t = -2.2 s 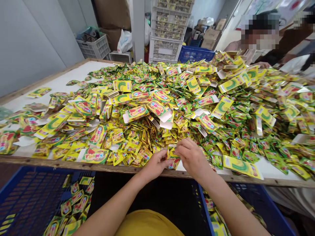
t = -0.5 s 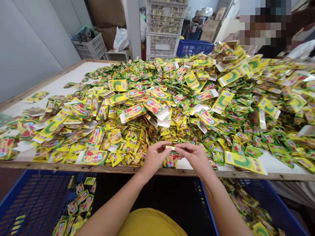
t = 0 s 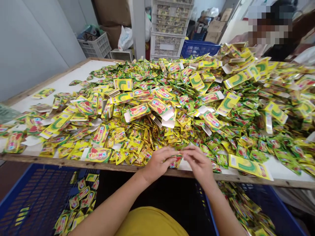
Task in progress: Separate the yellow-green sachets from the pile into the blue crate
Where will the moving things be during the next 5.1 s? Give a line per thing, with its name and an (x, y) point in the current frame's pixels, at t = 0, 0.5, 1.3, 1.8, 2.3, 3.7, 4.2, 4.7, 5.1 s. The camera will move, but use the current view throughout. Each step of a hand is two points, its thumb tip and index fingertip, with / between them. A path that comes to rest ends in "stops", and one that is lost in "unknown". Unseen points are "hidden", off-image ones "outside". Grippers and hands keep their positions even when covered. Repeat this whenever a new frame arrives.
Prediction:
yellow watermelon-print carton: (138, 112) (138, 112) (138, 112) (134, 117) (165, 154) (176, 164) (178, 162) (179, 160) (180, 159)
small bunch of yellow-green sachets: hidden (178, 146) (161, 154) (168, 152) (172, 165) hidden hidden hidden (181, 151)
left hand: (175, 155)/(179, 151) (72, 190)/(77, 186) (156, 153)/(161, 156) (138, 133)/(133, 112) (167, 158)/(176, 142) (187, 163)/(186, 155) unknown
right hand: (185, 151)/(182, 149) (173, 148)/(177, 141) (162, 148)/(165, 146) (165, 154)/(169, 150) (171, 166)/(168, 163) (194, 160)/(187, 159) unknown

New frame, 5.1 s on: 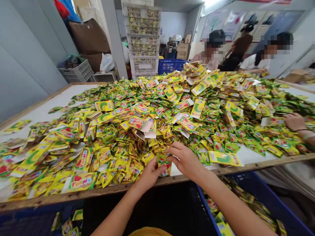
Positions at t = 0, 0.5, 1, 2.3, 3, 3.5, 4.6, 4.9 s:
left hand: (169, 166)/(168, 159) (168, 167)/(168, 157) (164, 166)/(169, 158) (162, 169)/(167, 160) (65, 231)/(67, 226) (148, 160)/(146, 158) (160, 158)/(159, 159) (162, 158)/(159, 155)
right hand: (171, 155)/(166, 154) (167, 161)/(164, 160) (171, 162)/(170, 163) (173, 164)/(166, 161) (166, 164)/(163, 152) (170, 161)/(167, 158) (167, 154)/(169, 155) (163, 155)/(166, 155)

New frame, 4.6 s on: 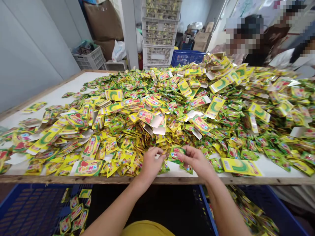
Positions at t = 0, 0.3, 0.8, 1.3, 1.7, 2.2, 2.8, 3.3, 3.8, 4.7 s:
yellow watermelon-print carton: (149, 118) (149, 118) (148, 116) (163, 159) (157, 163) (156, 167) (155, 164) (137, 163) hidden hidden
small bunch of yellow-green sachets: (177, 154) (172, 154) (183, 159) (167, 152) (159, 155) hidden hidden hidden hidden hidden
small bunch of yellow-green sachets: hidden hidden hidden hidden hidden hidden hidden hidden (140, 161) (167, 164)
left hand: (166, 156)/(165, 157) (170, 156)/(167, 153) (141, 119)/(152, 109) (164, 165)/(163, 152) (161, 163)/(158, 161) (153, 160)/(159, 158) (153, 155)/(155, 152) (126, 161)/(129, 155) unknown
right hand: (175, 153)/(177, 154) (171, 154)/(173, 153) (182, 158)/(183, 155) (168, 151)/(165, 148) (164, 153)/(159, 152) (160, 159)/(160, 159) (157, 155)/(157, 153) (163, 157)/(161, 154) (141, 162)/(142, 151) (168, 164)/(169, 157)

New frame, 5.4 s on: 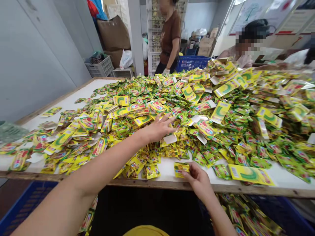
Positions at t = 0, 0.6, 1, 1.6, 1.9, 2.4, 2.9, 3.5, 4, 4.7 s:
yellow watermelon-print carton: (168, 132) (174, 165) (172, 167) (166, 168) (166, 169) (167, 172) (167, 170) hidden hidden hidden
small bunch of yellow-green sachets: (182, 170) (182, 157) (173, 160) (165, 161) (165, 162) hidden hidden hidden hidden hidden
small bunch of yellow-green sachets: hidden hidden hidden hidden hidden hidden hidden hidden (152, 169) (191, 171)
left hand: (164, 131)/(178, 130) (175, 169)/(173, 155) (174, 171)/(171, 161) (172, 170)/(171, 162) (171, 169)/(172, 162) (168, 170)/(173, 162) (168, 159)/(169, 155) unknown
right hand: (182, 170)/(184, 168) (181, 158)/(178, 154) (180, 162)/(175, 163) (172, 159)/(171, 162) (170, 162)/(168, 165) (170, 169)/(170, 168) (172, 159)/(171, 157) (168, 162)/(168, 161) (153, 171)/(154, 163) (194, 171)/(189, 171)

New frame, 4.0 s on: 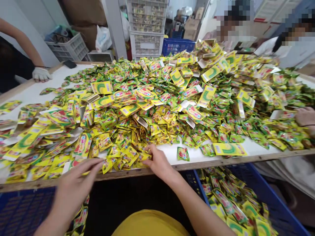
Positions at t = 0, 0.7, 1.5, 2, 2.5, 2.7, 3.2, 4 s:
yellow watermelon-print carton: hidden hidden (157, 139) (171, 147) (167, 148) (170, 151) (162, 152) (160, 157)
small bunch of yellow-green sachets: (145, 157) (182, 153) (180, 148) (179, 143) (170, 141) (169, 144) hidden hidden
left hand: (112, 163)/(114, 161) (139, 139)/(141, 139) (168, 144)/(158, 132) (176, 151)/(169, 145) (171, 150)/(164, 144) (173, 153)/(167, 145) (163, 155)/(163, 149) (159, 147)/(160, 143)
right hand: (146, 159)/(146, 151) (185, 153)/(180, 154) unknown

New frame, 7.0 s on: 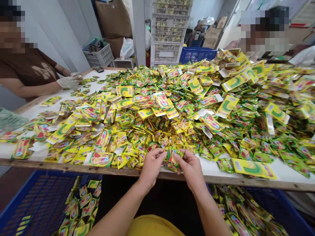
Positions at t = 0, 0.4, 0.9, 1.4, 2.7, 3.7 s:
yellow watermelon-print carton: (163, 101) (163, 101) (163, 101) (165, 100) (171, 159) (168, 163)
small bunch of yellow-green sachets: (173, 157) (172, 154) (179, 159) (186, 154) hidden hidden
left hand: (169, 152)/(169, 153) (167, 151)/(167, 153) (169, 135)/(175, 133) (169, 106)/(159, 92) (172, 159)/(173, 155) (169, 153)/(172, 150)
right hand: (173, 154)/(175, 152) (171, 153)/(177, 156) (176, 157)/(176, 159) (186, 156)/(185, 156) (175, 155)/(172, 154) (172, 154)/(172, 152)

